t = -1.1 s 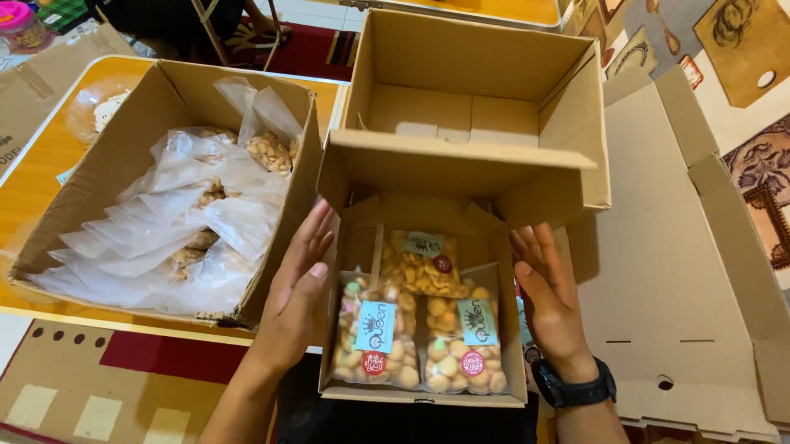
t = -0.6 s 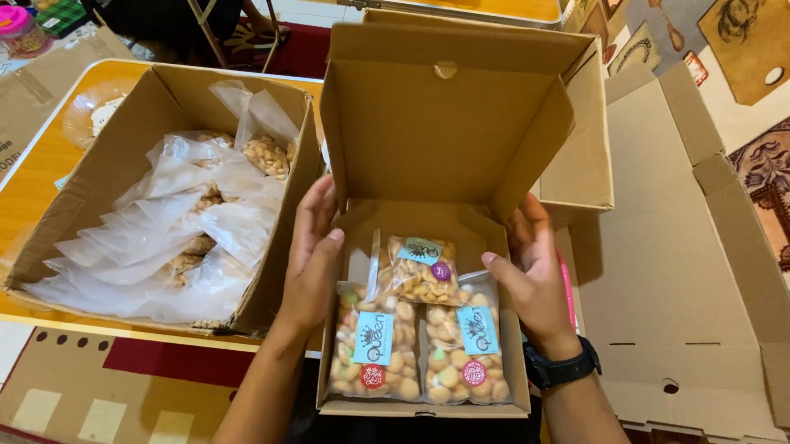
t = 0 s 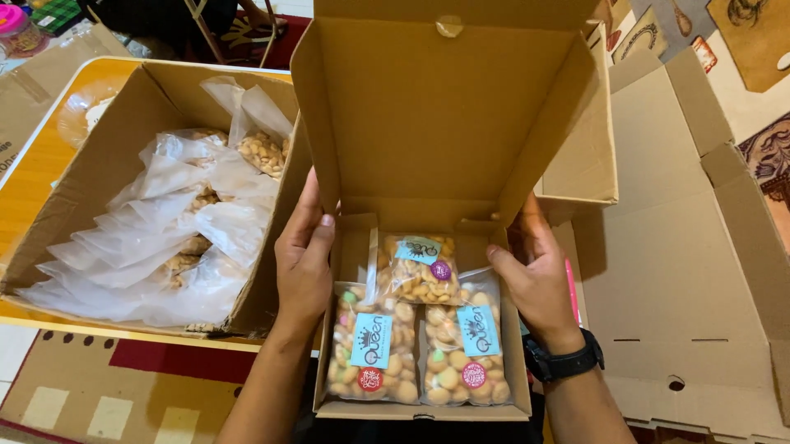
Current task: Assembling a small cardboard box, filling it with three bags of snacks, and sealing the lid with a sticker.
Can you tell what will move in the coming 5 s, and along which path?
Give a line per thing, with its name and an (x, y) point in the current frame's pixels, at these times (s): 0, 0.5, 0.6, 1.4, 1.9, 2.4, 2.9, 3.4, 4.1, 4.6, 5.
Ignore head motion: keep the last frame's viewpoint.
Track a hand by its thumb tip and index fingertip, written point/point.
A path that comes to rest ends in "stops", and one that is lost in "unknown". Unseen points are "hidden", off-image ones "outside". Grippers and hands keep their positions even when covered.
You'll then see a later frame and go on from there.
white sticker backing strip: hidden hidden hidden hidden hidden (542, 360) (542, 360) (542, 360) (542, 360) (546, 362) (571, 369)
left hand: (326, 223)/(314, 175) (320, 219)/(322, 229) (324, 219)/(319, 233) (320, 210)/(329, 209) (330, 236)/(342, 227) (303, 314)/(318, 275) (350, 426)/(323, 355) (345, 408)/(324, 357) (336, 380)/(325, 361) outside (553, 425)/(542, 412)
right hand: (488, 252)/(520, 180) (533, 246)/(514, 227) (530, 250)/(514, 262) (537, 220)/(513, 223) (521, 231)/(508, 210) (542, 300)/(529, 259) (524, 409)/(535, 337) (524, 395)/(536, 329) (464, 399)/(495, 353) (562, 353)/(563, 353) (563, 375)/(561, 375)

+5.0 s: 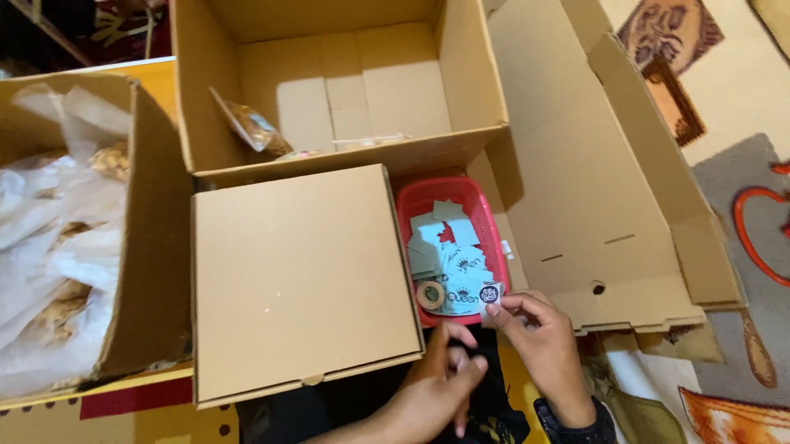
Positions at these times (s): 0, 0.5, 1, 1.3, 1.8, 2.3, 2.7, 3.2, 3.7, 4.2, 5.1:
white sticker backing strip: (490, 302) (512, 303) (513, 298) (506, 295) (490, 298) (467, 304) (467, 304) hidden hidden hidden hidden
round dark sticker: (490, 295) (508, 307) (513, 307) (512, 305) (540, 298) (501, 326) (404, 407) (355, 400) (352, 371) (352, 373) (339, 378)
left hand: (483, 360)/(473, 350) (505, 318)/(505, 318) (506, 322)/(511, 316) (501, 321)/(508, 316) (496, 316)/(490, 295) (481, 375)/(466, 319) (401, 407)/(406, 401) (345, 413)/(350, 393) (317, 385)/(308, 381) (310, 380)/(307, 381) (310, 380)/(309, 382)
right hand: (489, 308)/(490, 309) (507, 322)/(510, 315) (521, 316)/(524, 300) (518, 320)/(519, 300) (548, 308)/(550, 293) (515, 333)/(513, 321) (409, 425)/(403, 410) (367, 392)/(366, 386) (362, 365)/(367, 363) (360, 370)/(368, 369) (351, 391)/(344, 373)

